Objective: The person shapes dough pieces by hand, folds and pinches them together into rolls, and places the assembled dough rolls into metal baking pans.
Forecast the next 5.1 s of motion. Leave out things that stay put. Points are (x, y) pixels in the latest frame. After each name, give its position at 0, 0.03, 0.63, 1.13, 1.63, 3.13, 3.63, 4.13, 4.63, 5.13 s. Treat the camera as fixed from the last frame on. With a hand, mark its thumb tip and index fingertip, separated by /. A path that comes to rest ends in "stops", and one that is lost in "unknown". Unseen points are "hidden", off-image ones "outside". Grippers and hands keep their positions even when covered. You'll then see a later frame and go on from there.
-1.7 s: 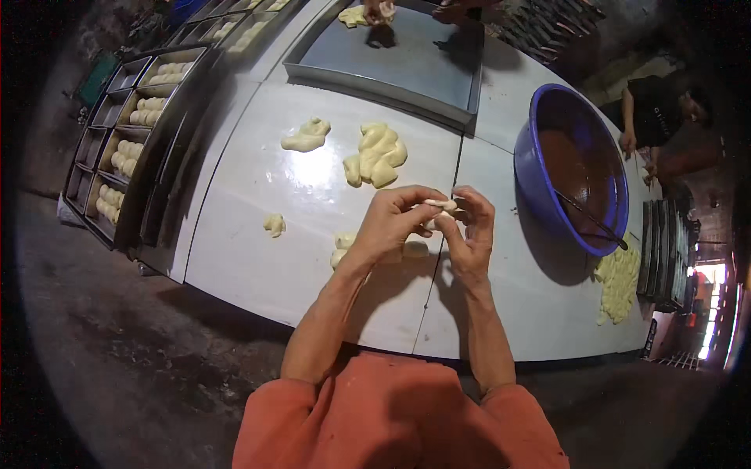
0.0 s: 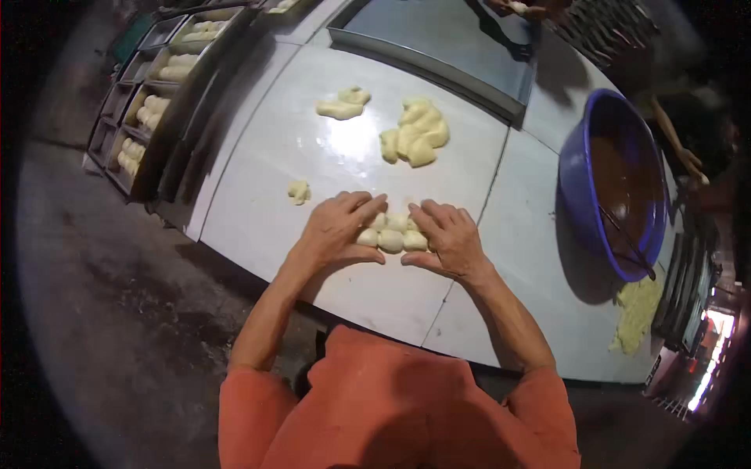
cluster of dough rolls: (392, 233) (392, 233) (379, 231) (105, 132) (127, 138) (105, 138) stops
small dough piece: (340, 108) (340, 108) (340, 108) (340, 108) (340, 108) (352, 126) (388, 161) (378, 162) (386, 176) (421, 181)
left hand: (383, 256)/(385, 191) (384, 254)/(387, 193) (360, 241)/(363, 214) (106, 150)/(112, 119) (121, 150)/(130, 131) (344, 150)/(333, 93) (363, 178)/(377, 123) (362, 168)/(361, 156) (361, 173)/(370, 166) (412, 186)/(410, 169)
right hand: (408, 258)/(418, 205) (406, 256)/(415, 205) (383, 240)/(387, 214) (99, 137)/(117, 118) (126, 139)/(127, 135) (363, 110)/(370, 102) (387, 153)/(389, 144) (371, 160)/(377, 156) (386, 175)/(388, 171) (420, 180)/(422, 172)

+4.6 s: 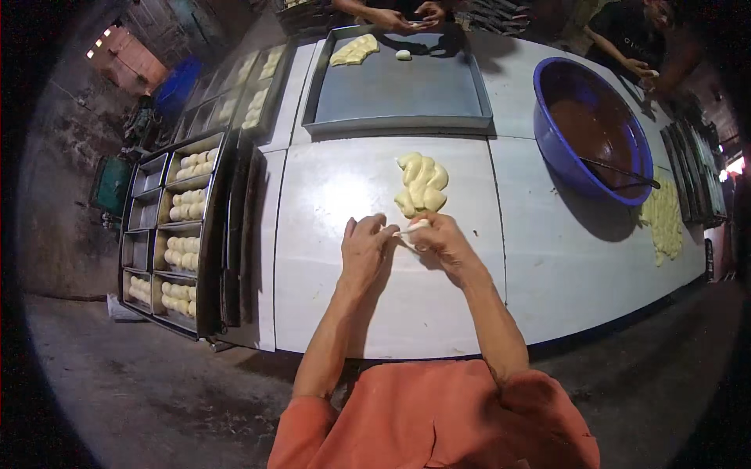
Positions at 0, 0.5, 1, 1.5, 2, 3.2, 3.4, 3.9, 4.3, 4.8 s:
small dough piece: (415, 231) (445, 222) (497, 222) (592, 148) hidden (445, 230) (438, 229) (437, 236) (434, 255) (435, 274)
left hand: (392, 237)/(397, 228) (440, 229)/(430, 216) (515, 231)/(486, 175) (503, 242)/(493, 210) (479, 248)/(471, 232) (433, 226)/(434, 219) (433, 223)/(431, 215) (434, 233)/(438, 224) (438, 247)/(444, 242) (387, 236)/(370, 223)
right hand: (416, 231)/(416, 226) (444, 222)/(442, 214) (495, 220)/(493, 203) (592, 138)/(589, 133) (566, 170)/(564, 165) (443, 239)/(448, 214) (440, 231)/(439, 223) (443, 242)/(442, 226) (437, 239)/(450, 242) (442, 275)/(443, 261)

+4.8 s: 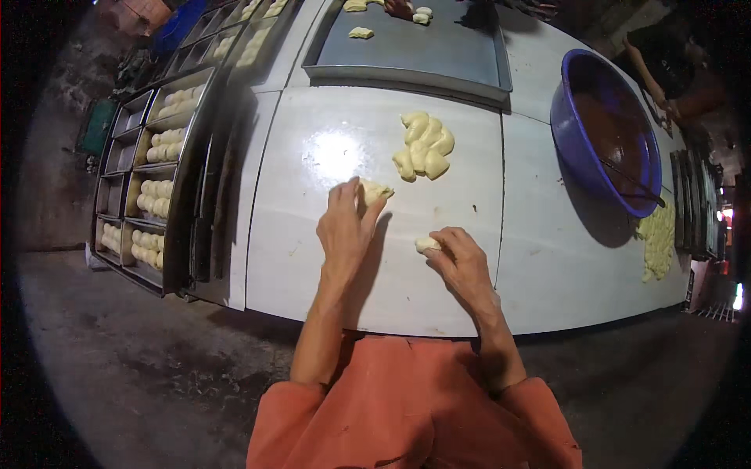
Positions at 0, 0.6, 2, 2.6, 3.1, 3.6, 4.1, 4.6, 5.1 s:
small dough piece: (374, 192) (439, 216) (598, 158) (465, 180) (449, 188) (449, 210) (431, 228) (438, 229) (438, 229)
left hand: (382, 196)/(365, 180) (429, 206)/(427, 195) (528, 202)/(527, 196) (462, 183)/(458, 174) (450, 185)/(450, 175) (449, 200)/(452, 194) (408, 211)/(400, 197) (425, 168)/(431, 151) (429, 170)/(435, 148)
right hand: (435, 247)/(439, 232) (444, 213)/(441, 200) (610, 138)/(601, 137) (462, 195)/(470, 176) (451, 203)/(451, 184) (452, 194)/(461, 193) (438, 212)/(442, 208) (452, 165)/(456, 166) (445, 172)/(450, 167)

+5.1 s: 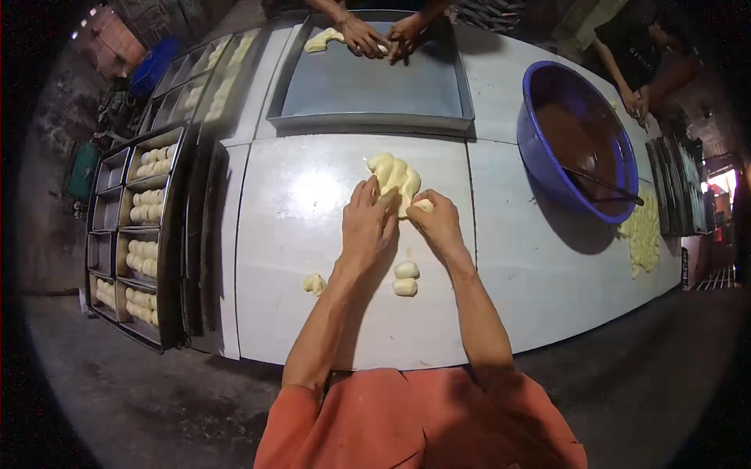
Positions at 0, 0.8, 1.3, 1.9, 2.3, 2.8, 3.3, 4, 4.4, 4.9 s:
small dough piece: (421, 208) (458, 247) (525, 250) (552, 195) (561, 174) (524, 217) (440, 241) (461, 244) (455, 268) (428, 285)
left hand: (394, 210)/(397, 188) (452, 255)/(447, 231) (538, 261)/(523, 205) (500, 255)/(495, 236) (498, 264)/(493, 244) (498, 222)/(507, 218) (431, 235)/(432, 226) (452, 237)/(453, 228) (458, 263)/(459, 249) (407, 292)/(402, 246)
right hand: (410, 210)/(415, 204) (455, 246)/(455, 240) (540, 236)/(525, 224) (558, 182)/(557, 176) (560, 174)/(558, 175) (538, 183)/(526, 183) (439, 246)/(443, 223) (457, 252)/(456, 237) (454, 247)/(464, 246) (430, 284)/(432, 265)

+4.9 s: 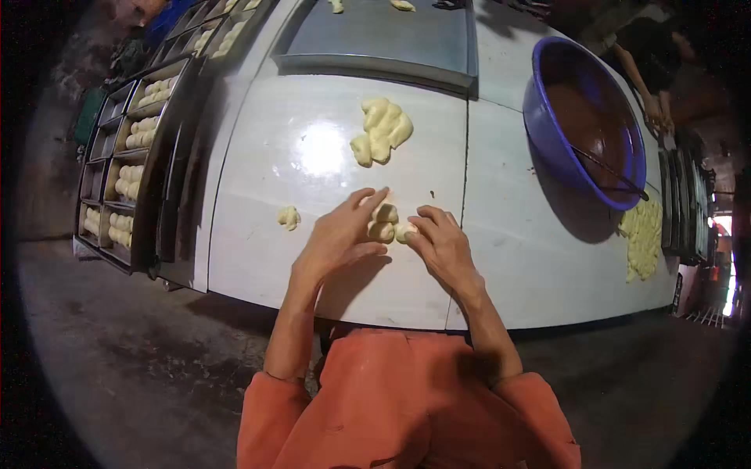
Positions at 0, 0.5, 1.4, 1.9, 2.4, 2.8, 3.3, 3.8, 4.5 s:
small dough piece: (381, 231) (386, 251) (379, 252) stops
small dough piece: (385, 213) (382, 221) (378, 234) stops
small dough piece: (406, 232) (399, 247) stops
small dough piece: hidden hidden hidden (428, 165) (425, 165) (435, 169) (477, 194) (481, 214) (589, 146)
small dough piece: hidden (361, 149) (346, 196) (336, 201) stops
left hand: (384, 238)/(384, 188) (393, 263)/(390, 222) (341, 199)/(337, 190) (338, 216)/(323, 169) (396, 149)/(400, 120) (413, 155)/(421, 150) (434, 174)/(433, 137) (468, 201)/(461, 178) (501, 224)/(491, 190)
right hand: (410, 234)/(415, 215) (400, 253)/(404, 234) (400, 177)/(399, 171) (418, 159)/(435, 140) (422, 144)/(428, 138) (427, 166)/(434, 173) (488, 189)/(482, 175) (480, 204)/(484, 201) (597, 135)/(592, 131)

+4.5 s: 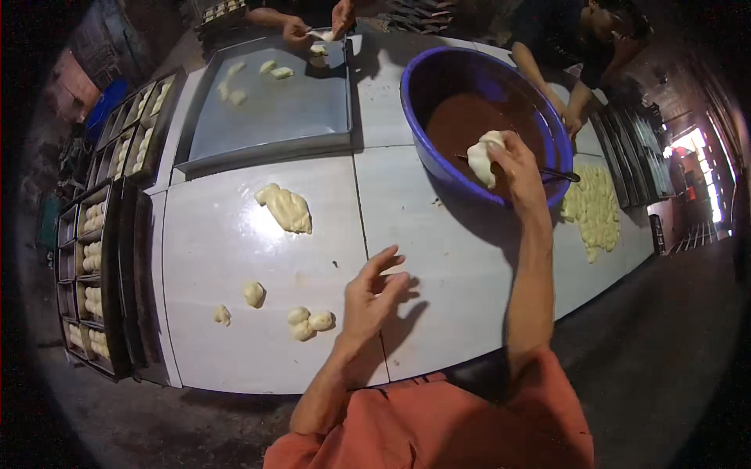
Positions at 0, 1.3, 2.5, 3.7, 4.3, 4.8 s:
small dough piece: (485, 159) (343, 251) (332, 280) (320, 320) stops
small dough piece: (253, 294) (253, 294) (253, 294) (253, 294) (262, 290) (314, 279)
left hand: (406, 275)/(392, 243) (334, 257)/(337, 244) (337, 278)/(337, 265) (320, 341)/(305, 307) (266, 302)/(263, 289) (301, 278)/(307, 270)
right hand: (489, 144)/(485, 141) (346, 268)/(345, 243) (334, 262)/(347, 265) (327, 336)/(316, 306) (257, 290)/(258, 279) (309, 278)/(313, 269)

